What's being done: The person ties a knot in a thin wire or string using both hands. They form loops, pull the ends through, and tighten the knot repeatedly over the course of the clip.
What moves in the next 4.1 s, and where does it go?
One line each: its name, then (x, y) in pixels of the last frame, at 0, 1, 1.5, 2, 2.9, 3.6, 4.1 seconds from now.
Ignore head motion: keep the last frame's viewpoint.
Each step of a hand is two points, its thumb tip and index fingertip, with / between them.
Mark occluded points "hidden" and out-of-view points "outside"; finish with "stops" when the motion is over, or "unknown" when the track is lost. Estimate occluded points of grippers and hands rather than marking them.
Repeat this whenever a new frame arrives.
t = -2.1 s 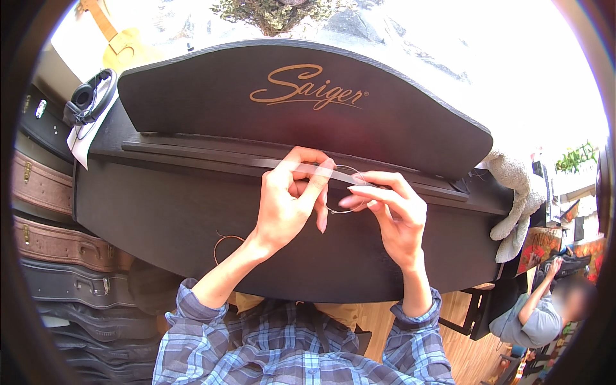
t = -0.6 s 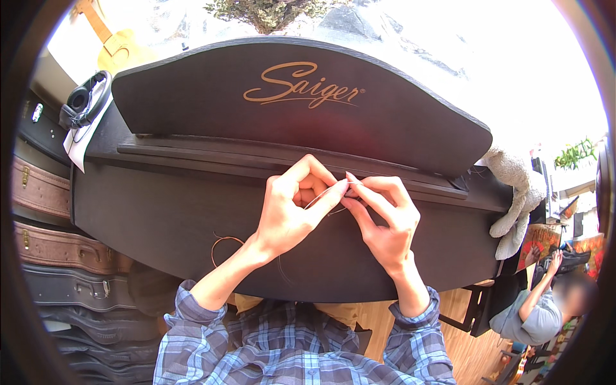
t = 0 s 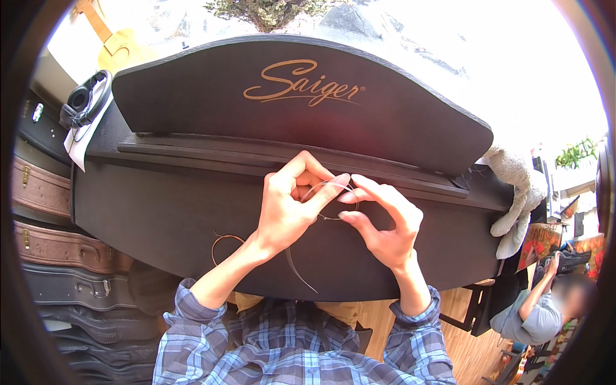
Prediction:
thin silver wire string: (333, 200) (348, 200) (347, 195) (347, 195) (328, 196) (325, 199) (330, 173)
left hand: (341, 182)/(329, 184) (330, 181)/(325, 184) (322, 167)/(335, 179) (339, 185)/(346, 181) (341, 186)/(334, 183) (344, 190)/(339, 184) (330, 171)/(310, 159)
right hand: (347, 209)/(355, 178) (393, 189)/(398, 183) (370, 206)/(374, 198) (356, 210)/(361, 196) (345, 205)/(354, 183) (348, 205)/(357, 191) (372, 190)/(367, 155)

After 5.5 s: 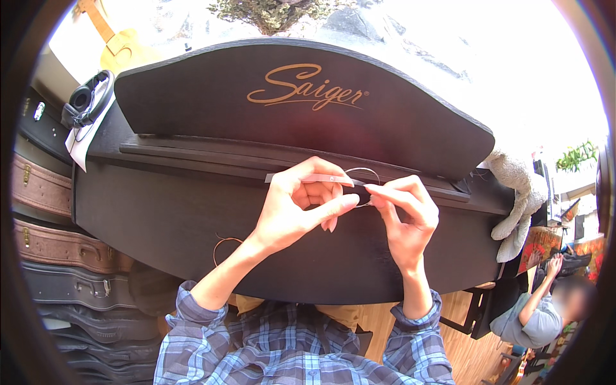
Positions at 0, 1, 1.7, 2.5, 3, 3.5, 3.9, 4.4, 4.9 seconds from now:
thin silver wire string: (358, 188) (334, 204) (369, 195) (347, 196) (344, 199) (342, 204) (340, 205) (337, 209) (336, 194)
left hand: (352, 200)/(346, 184) (343, 190)/(329, 189) (348, 190)/(344, 176) (341, 181)/(344, 180) (346, 188)/(343, 181) (346, 191)/(345, 184) (345, 193)/(344, 187) (347, 201)/(350, 193) (339, 187)/(327, 167)
right hand: (369, 199)/(368, 184) (348, 221)/(357, 185) (407, 188)/(441, 175) (371, 201)/(374, 191) (360, 199)/(361, 184) (355, 212)/(371, 187) (358, 205)/(371, 181) (357, 207)/(364, 195) (369, 201)/(360, 170)

